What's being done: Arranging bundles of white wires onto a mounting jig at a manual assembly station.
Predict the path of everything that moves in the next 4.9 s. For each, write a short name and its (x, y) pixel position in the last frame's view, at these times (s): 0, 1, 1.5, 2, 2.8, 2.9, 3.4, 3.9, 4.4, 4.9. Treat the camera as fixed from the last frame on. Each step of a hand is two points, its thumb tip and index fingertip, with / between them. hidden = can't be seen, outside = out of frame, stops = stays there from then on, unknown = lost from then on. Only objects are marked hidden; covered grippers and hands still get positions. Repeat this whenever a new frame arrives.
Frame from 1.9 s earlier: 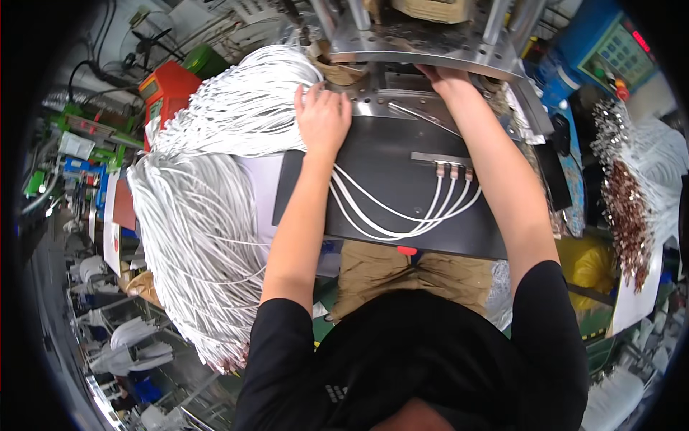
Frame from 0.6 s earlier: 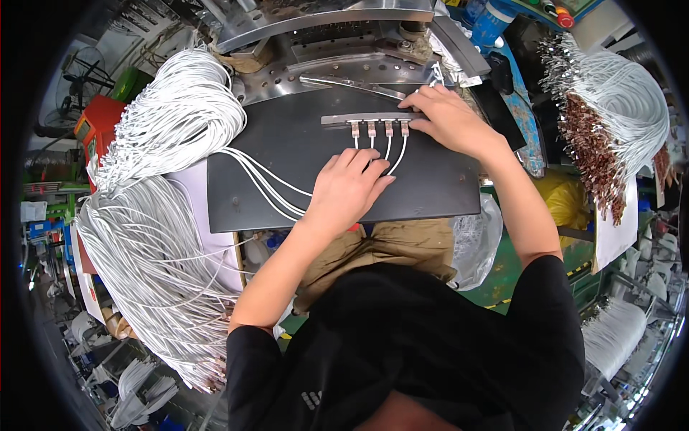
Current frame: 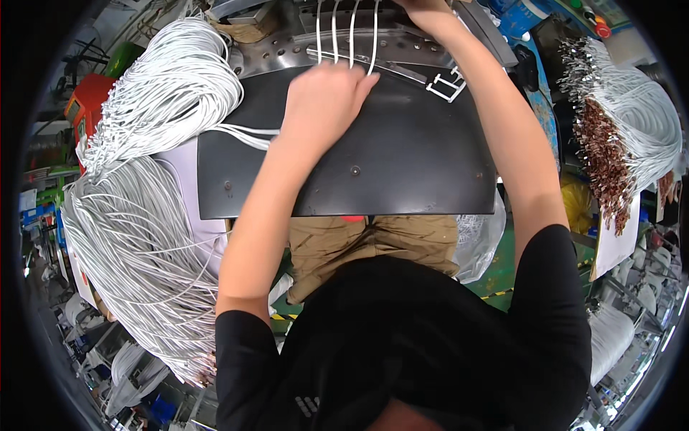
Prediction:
large bundle of white cables: hidden hidden hidden hidden hidden hidden hidden hidden (122, 306) (111, 274)
set of four white cables: (344, 54) (339, 87) (319, 106) stops
white plastic runner frame: (447, 85) (447, 85) (447, 85) (447, 85) (447, 85) (447, 85) (522, 193) (463, 209) hidden hidden
left hand: (373, 81)/(353, 89) (338, 14)/outside (316, 239)/(324, 256) (265, 222)/(272, 224) (286, 214)/(309, 224) (326, 223)/(338, 240) (311, 191)/(321, 203) (259, 209)/(278, 218) (84, 271)/(72, 278) (47, 257)/(53, 244)
right hand: outside (358, 15)/outside (459, 282)/(432, 276) (436, 222)/(429, 220) (405, 245)/(397, 245) (434, 236)/(412, 224) (492, 200)/(496, 191) (458, 210)/(462, 205) (558, 200)/(549, 197) (477, 181)/(467, 185)

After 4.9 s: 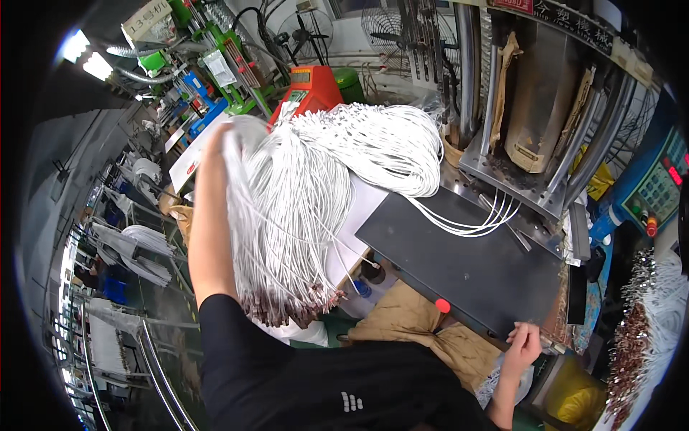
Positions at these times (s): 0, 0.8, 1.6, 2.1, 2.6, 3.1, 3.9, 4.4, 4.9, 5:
large bundle of white cables: (245, 194) (290, 32) (341, 83) (435, 234) (470, 221) (466, 212) (486, 229) stops
right hand: (527, 324)/(519, 325) (288, 421)/outside (384, 186)/(344, 171) (475, 309)/(466, 310) (528, 261)/(523, 267) (504, 246)/(507, 242) (533, 247)/(534, 237) (520, 257)/(527, 242) (516, 253)/(514, 241) (515, 255)/(517, 246)

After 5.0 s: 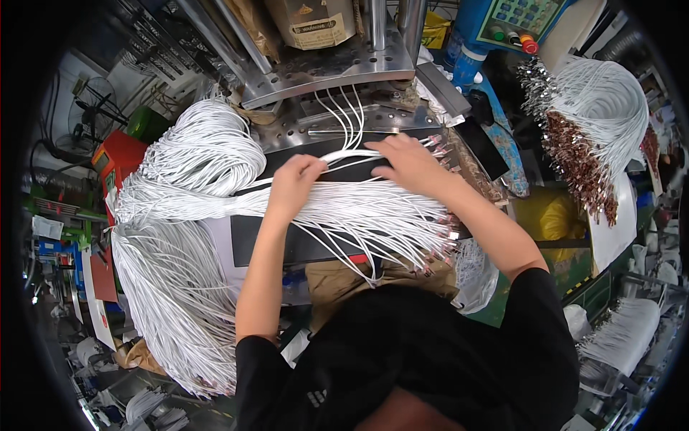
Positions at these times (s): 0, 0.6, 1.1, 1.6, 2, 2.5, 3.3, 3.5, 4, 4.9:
set of four white cables: (351, 135) (351, 135) (351, 135) (351, 135) (351, 135) (351, 135) (351, 135) (351, 135) (351, 135) (324, 132)
set of four white cables: hidden (366, 245) (356, 200) (361, 202) (366, 208) (363, 210) (366, 212) (368, 212) (364, 210) (369, 220)
metal jig bar: (347, 131) (347, 131) (347, 131) (352, 131) (385, 138) (383, 134) (387, 143) (389, 144) (388, 145) (374, 151)
left hand: (322, 165)/(321, 169) (395, 206)/(406, 222) (367, 143)/(377, 144) (366, 148)/(370, 151) (387, 165)/(384, 170) (375, 161)/(376, 168) (374, 164)/(374, 172) (375, 160)/(375, 168) (363, 151)/(366, 167) (333, 114)/(338, 123)
right hand: (388, 160)/(382, 150) (397, 178)/(392, 178) (385, 166)/(386, 160) (370, 137)/(368, 124) (385, 134)/(376, 136) (389, 141)/(382, 135) (388, 161)/(387, 148) (389, 161)/(388, 147) (391, 159)/(387, 149) (349, 59)/(354, 60)

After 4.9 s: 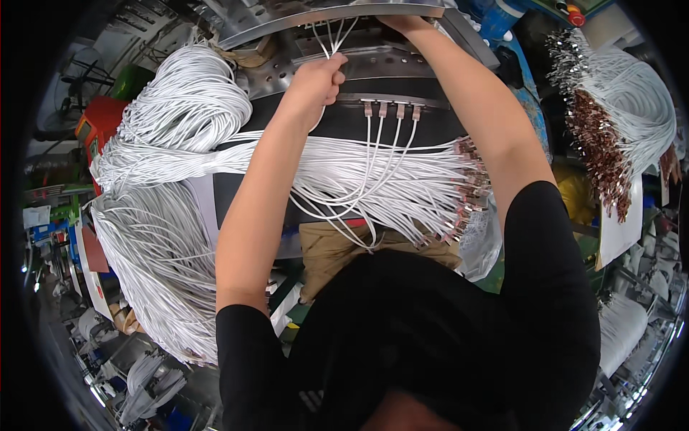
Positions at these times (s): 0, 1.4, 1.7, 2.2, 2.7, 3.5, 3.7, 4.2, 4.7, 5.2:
set of four white cables: (375, 178) (340, 44) (343, 93) (344, 101) (343, 100) (352, 97) (345, 98) (336, 103) (346, 102) (346, 102)
left hand: (342, 52)/(347, 63) (370, 62)/(354, 70) (368, 36)/(358, 40) (332, 39)/(326, 19) (326, 38)/(322, 17) (295, 23)/(300, 19) (278, 25)/(279, 19) (293, 30)/(287, 24) (336, 34)/(333, 16) (334, 36)/(330, 15)
right hand: outside outside (373, 4)/(378, 1) (347, 39)/(357, 14) (334, 34)/(343, 13) (352, 36)/(350, 23) (341, 35)/(338, 23) (327, 33)/(332, 32) (359, 38)/(361, 25) (353, 35)/(356, 23)

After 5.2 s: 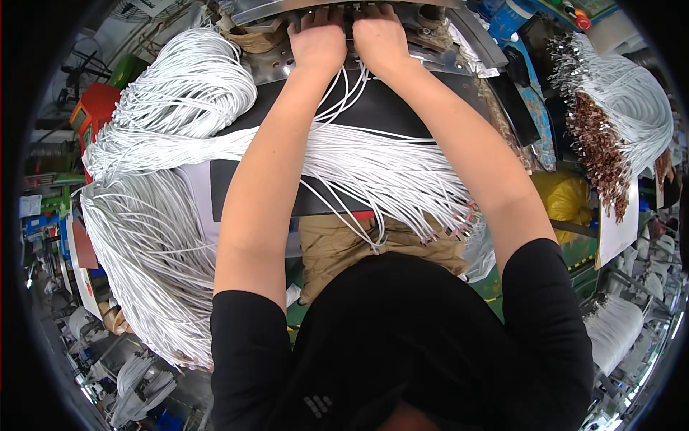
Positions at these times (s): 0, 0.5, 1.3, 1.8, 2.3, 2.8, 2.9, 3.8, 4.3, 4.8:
large bundle of white cables: (314, 152) (314, 152) (314, 152) (314, 152) (314, 152) (314, 152) (314, 152) (340, 140) (305, 127) (298, 133)
set of four white cables: (349, 94) (351, 91) (383, 59) stops
white plastic runner frame: (390, 66) (390, 66) (390, 66) (390, 66) (390, 66) (407, 90) (483, 114) hidden hidden hidden
left hand: (337, 29)/(334, 8) (337, 27)/(332, 5) (278, 221)/(289, 223) (284, 230)/(291, 230) (331, 231)/(339, 238) (347, 139)/(344, 124) (312, 135)/(310, 126) (344, 113)/(329, 122) (310, 86)/(304, 91) (333, 94)/(330, 97)
right hand: (356, 28)/(359, 16) (365, 27)/(370, 16) (449, 237)/(459, 215) (451, 239)/(460, 212) (492, 204)/(487, 217) (417, 86)/(417, 83) (506, 116)/(501, 118) (358, 138)/(354, 100) (425, 123)/(417, 105) (420, 89)/(415, 71)

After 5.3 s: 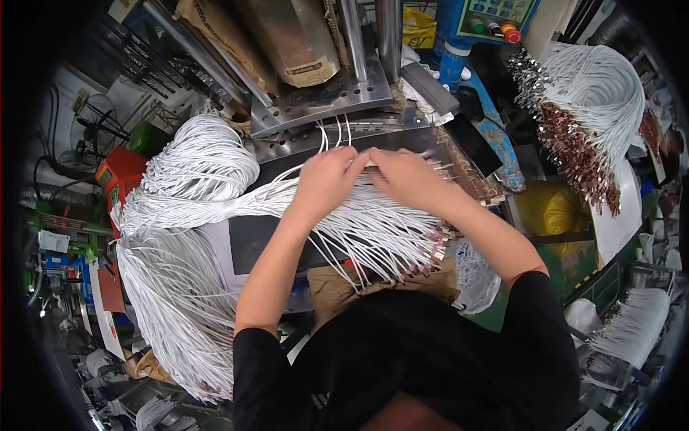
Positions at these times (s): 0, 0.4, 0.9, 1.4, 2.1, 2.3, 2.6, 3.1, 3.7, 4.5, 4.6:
set of four white cables: (335, 136) (335, 136) (335, 136) (335, 136) (335, 136) (335, 136) (335, 136) (335, 136) (335, 136) (323, 127) (337, 120)
set of four white cables: hidden (377, 194) (349, 176) (364, 196) (368, 201) (366, 201) (364, 204) (367, 201) (368, 205) stops
metal jig bar: (361, 125) (361, 125) (361, 125) (371, 132) (378, 132) (377, 143) (384, 138) (382, 143) (392, 143) (377, 151) (377, 151)
left hand: (357, 153)/(344, 160) (378, 204)/(388, 214) (347, 138)/(362, 144) (369, 155)/(375, 159) (380, 161)/(383, 167) (383, 163)/(384, 169) (371, 164)/(371, 174) (380, 162)/(377, 174) (366, 158)/(368, 171) (338, 133)/(302, 119) (344, 112)/(318, 113)
right hand: (395, 155)/(394, 149) (386, 161)/(382, 153) (390, 184)/(391, 183) (386, 149)/(381, 142) (396, 145)/(392, 139) (391, 154)/(388, 148) (389, 154)/(390, 146) (390, 162)/(388, 151) (396, 159)/(393, 149) (345, 90)/(350, 78) (358, 69)/(361, 57)

